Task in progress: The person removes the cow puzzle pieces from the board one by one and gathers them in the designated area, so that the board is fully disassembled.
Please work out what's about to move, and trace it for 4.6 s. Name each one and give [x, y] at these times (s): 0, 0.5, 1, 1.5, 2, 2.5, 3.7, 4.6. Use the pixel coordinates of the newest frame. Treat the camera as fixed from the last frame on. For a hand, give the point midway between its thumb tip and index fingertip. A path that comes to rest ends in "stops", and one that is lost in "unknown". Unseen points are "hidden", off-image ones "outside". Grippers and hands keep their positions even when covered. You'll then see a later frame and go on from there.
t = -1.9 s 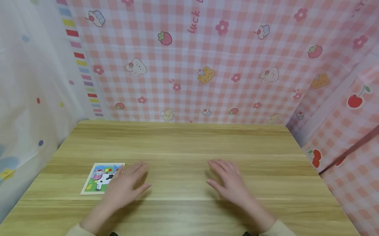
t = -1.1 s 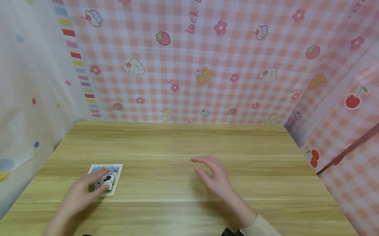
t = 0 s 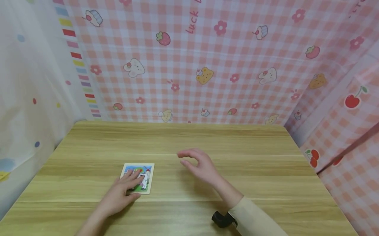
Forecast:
wooden cow puzzle board: [136, 178] [163, 174] [179, 174] [190, 172] [191, 171] [192, 171] [192, 171] hidden
blue corner puzzle piece with cow's head: [129, 168] [155, 165] [171, 164] [182, 162] stops
blue edge puzzle piece with yellow and red spots: [138, 168] [164, 165] [179, 165] [189, 163] stops
blue corner puzzle piece with windmill: [147, 170] [173, 167] [187, 165] [198, 165] stops
left hand: [144, 183] [169, 178] [184, 177] [194, 175] [187, 173] [185, 175] [185, 176] unknown
right hand: [179, 156] [182, 158] [187, 156] [191, 154] [192, 153] [185, 157] [181, 160] [181, 160]

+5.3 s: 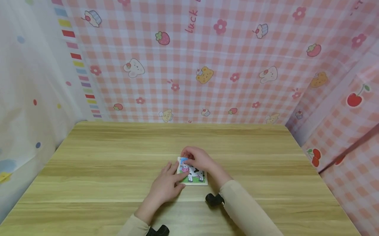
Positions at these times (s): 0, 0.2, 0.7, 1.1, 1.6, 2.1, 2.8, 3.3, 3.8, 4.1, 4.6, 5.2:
blue corner puzzle piece with cow's head: [184, 161] [184, 161] [198, 160] [222, 162] [235, 161] [239, 160] stops
left hand: [185, 175] [185, 176] [185, 176] [183, 170] [181, 166] stops
right hand: [182, 157] [182, 157] [198, 155] [220, 157] [232, 157] [235, 156] [235, 155] [235, 156] [235, 154] [230, 151] [211, 154] [195, 159]

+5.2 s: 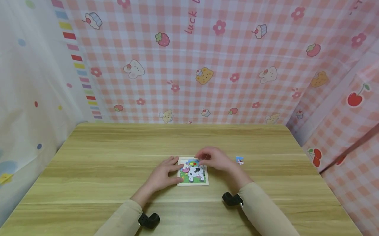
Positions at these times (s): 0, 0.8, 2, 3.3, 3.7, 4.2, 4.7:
blue edge puzzle piece with yellow and red spots: [192, 163] [193, 163] [192, 162] [192, 162] [194, 160] [209, 160] [231, 161]
right hand: [196, 159] [187, 163] [187, 160] [188, 159] [189, 158] [204, 158] [225, 159]

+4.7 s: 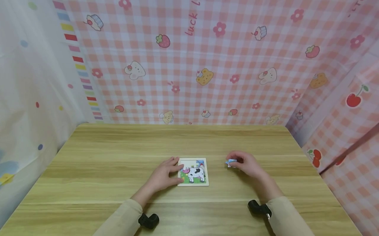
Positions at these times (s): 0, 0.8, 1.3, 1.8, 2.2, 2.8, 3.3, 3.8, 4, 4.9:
blue edge puzzle piece with yellow and red spots: [231, 162] [249, 161] stops
right hand: [225, 159] [243, 158] [243, 158] [243, 157] [245, 155] [231, 157] [215, 160] [205, 162] [202, 162] [198, 166]

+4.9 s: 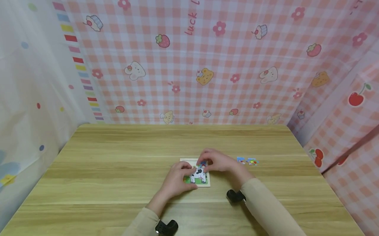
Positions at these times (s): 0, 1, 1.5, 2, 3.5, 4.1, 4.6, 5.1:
blue corner puzzle piece with windmill: [203, 164] [203, 164] [202, 163] [206, 162] [264, 163] stops
right hand: [199, 166] [198, 165] [198, 162] [202, 159] [257, 158] stops

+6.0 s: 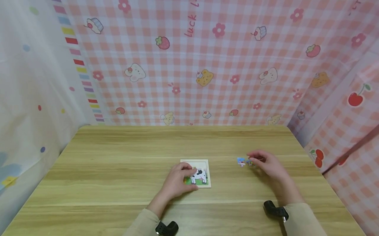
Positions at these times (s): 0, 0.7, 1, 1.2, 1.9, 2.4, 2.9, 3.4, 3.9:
left hand: [196, 175] [190, 169] [187, 168] stops
right hand: [245, 156] [217, 160] [205, 164] [199, 166] [188, 168] [187, 169] stops

